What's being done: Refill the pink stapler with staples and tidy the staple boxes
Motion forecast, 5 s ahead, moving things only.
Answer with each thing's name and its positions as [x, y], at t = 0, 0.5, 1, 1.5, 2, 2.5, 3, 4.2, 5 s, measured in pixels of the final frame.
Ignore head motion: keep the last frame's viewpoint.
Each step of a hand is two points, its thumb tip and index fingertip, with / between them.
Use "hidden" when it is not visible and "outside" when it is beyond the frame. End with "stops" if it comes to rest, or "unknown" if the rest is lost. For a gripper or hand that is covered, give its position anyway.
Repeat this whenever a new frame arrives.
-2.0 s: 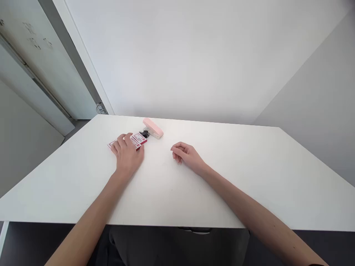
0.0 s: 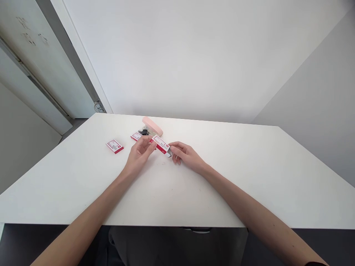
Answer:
red and white staple box: [115, 146] [115, 146] [115, 146] [115, 146] [115, 146] [115, 146] [115, 146] [115, 146] [140, 153]
left hand: [158, 142]/[156, 142] [159, 143]/[154, 135] [160, 144]/[158, 137] [162, 146]/[159, 139] [166, 152]/[162, 143] [166, 151]/[160, 142] [164, 148]/[161, 145] [126, 146]/[109, 136] [149, 157]/[141, 146]
right hand: [170, 147]/[166, 149] [168, 151]/[168, 146] [173, 144]/[171, 141] [177, 139]/[171, 141] [175, 143]/[168, 140] [176, 141]/[167, 141] [177, 139]/[169, 142] [176, 141]/[171, 144] [175, 142]/[171, 145]

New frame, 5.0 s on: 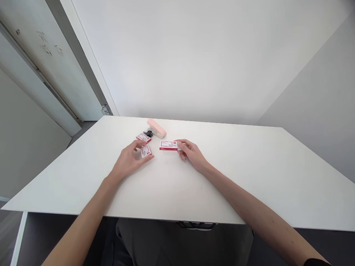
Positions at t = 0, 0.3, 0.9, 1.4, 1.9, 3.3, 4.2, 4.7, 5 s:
red and white staple box: [169, 146] [165, 150] [164, 153] [164, 154] [147, 139] [126, 143] stops
red and white staple box: [145, 151] [151, 155] stops
pink stapler: [156, 128] [156, 128] [156, 128] [156, 128] [156, 128] [182, 151] [190, 154] stops
left hand: [153, 156]/[146, 145] [160, 163]/[156, 147] [160, 159]/[161, 151] [160, 159]/[161, 151] [144, 146]/[142, 139] [147, 151]/[148, 148] [186, 158]/[184, 157] [186, 160]/[183, 160] [186, 160]/[183, 160]
right hand: [177, 142]/[174, 145] [173, 146]/[170, 148] [173, 147]/[168, 150] [172, 149]/[168, 151] [172, 149]/[170, 147] [189, 154]/[190, 152] stops

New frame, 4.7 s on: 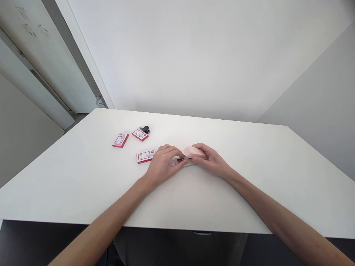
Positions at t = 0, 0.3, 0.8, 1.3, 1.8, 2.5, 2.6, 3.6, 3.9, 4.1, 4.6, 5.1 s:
red and white staple box: [146, 157] [146, 157] [146, 157] [146, 157] [146, 157] [152, 162] [157, 167] [169, 180] [172, 175] [174, 170] [174, 170] [180, 165]
left hand: [188, 161]/[184, 160] [187, 161]/[184, 161] [189, 163]/[186, 162] [185, 162]/[184, 157] [185, 162]/[184, 154] [155, 166]/[150, 158] [160, 172]/[156, 163] [173, 188]/[169, 176] [168, 181]/[169, 170] [164, 178]/[166, 168] [161, 175]/[166, 169] [169, 181]/[168, 171]
right hand: [192, 158]/[190, 153] [193, 157]/[190, 152] [203, 146]/[196, 143] [215, 136]/[216, 137] [215, 139]/[216, 138] [195, 168]/[193, 172] [192, 174]/[189, 176] [180, 184]/[174, 179] [185, 176]/[180, 176] [189, 172]/[184, 173] [194, 169]/[186, 174] [196, 163]/[190, 164]

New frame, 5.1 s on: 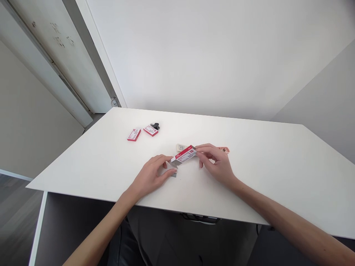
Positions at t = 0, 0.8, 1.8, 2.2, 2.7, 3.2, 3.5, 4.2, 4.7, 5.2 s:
red and white staple box: [185, 154] [181, 163] [145, 144] [142, 144] [140, 142] stops
pink stapler: [202, 149] [202, 149] [202, 149] [202, 149] [202, 149] [202, 149] [201, 148] [201, 148] [197, 150] [195, 145]
strip of metal staples: [174, 174] [174, 174] [174, 174] [174, 174] [176, 180] [186, 159] [189, 151] [192, 148] [197, 142] [205, 136]
left hand: [175, 169]/[175, 161] [176, 171]/[177, 170] [147, 149]/[146, 143] [149, 148]/[152, 139] [176, 134]/[178, 134] [179, 138]/[179, 140] [185, 146]/[185, 143] [193, 147]/[189, 149] [190, 148]/[188, 141] [181, 147]/[180, 142]
right hand: [200, 154]/[194, 155] [192, 162]/[189, 156] [189, 170]/[187, 169] [183, 183]/[177, 177] [181, 183]/[178, 185] [190, 158]/[183, 159] [194, 149]/[189, 151] [194, 153]/[192, 149] [202, 144]/[198, 143] [210, 138]/[206, 136]

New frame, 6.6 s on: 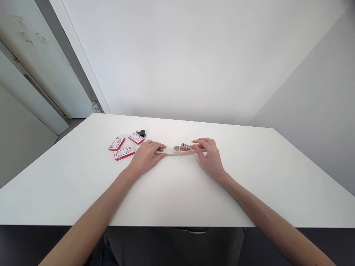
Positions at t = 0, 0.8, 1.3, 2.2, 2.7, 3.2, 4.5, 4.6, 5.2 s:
red and white staple box: [116, 143] [116, 143] [116, 143] [116, 143] [116, 143] [115, 145] [158, 151] [162, 154] [167, 157]
red and white staple box: [136, 137] [136, 137] [136, 137] [136, 137] [137, 138] [137, 139] [170, 155] [174, 158] [178, 160]
pink stapler: [180, 150] [187, 155] [184, 159] [190, 150] [189, 153] [189, 153] [190, 152] [189, 153] [188, 156]
left hand: [167, 154]/[166, 149] [177, 164]/[174, 149] [182, 169]/[178, 147] [168, 153]/[166, 145] [151, 145]/[146, 137] [145, 144]/[136, 136] [172, 162]/[172, 150] [175, 167]/[177, 152] [176, 169]/[174, 146]
right hand: [197, 146]/[192, 143] [193, 148]/[193, 144] [182, 160]/[177, 153] [198, 143]/[194, 138] [200, 141]/[197, 137] [189, 150]/[193, 139] [189, 151]/[192, 138] [188, 152]/[191, 139] [186, 154]/[188, 140]

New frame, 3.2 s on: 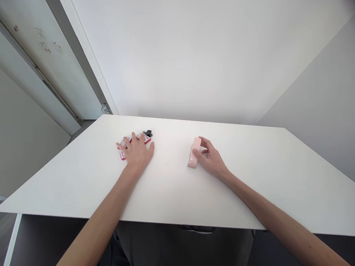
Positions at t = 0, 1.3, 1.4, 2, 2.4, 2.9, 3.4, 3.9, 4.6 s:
red and white staple box: [123, 144] [163, 149] [168, 152] [173, 156] [173, 155] [177, 152] [181, 155] stops
red and white staple box: [144, 138] [176, 154] [180, 157] [183, 158] [183, 157] [182, 161] stops
left hand: [151, 143]/[143, 136] [178, 161]/[178, 149] [180, 165]/[183, 151] [182, 168]/[179, 145] [182, 166]/[179, 143] [184, 155]/[182, 141] [184, 161]/[182, 143] [186, 165]/[182, 142] [187, 168]/[182, 144]
right hand: [194, 149]/[198, 138] [195, 150]/[197, 138] [193, 151]/[196, 138] [192, 153]/[193, 140] stops

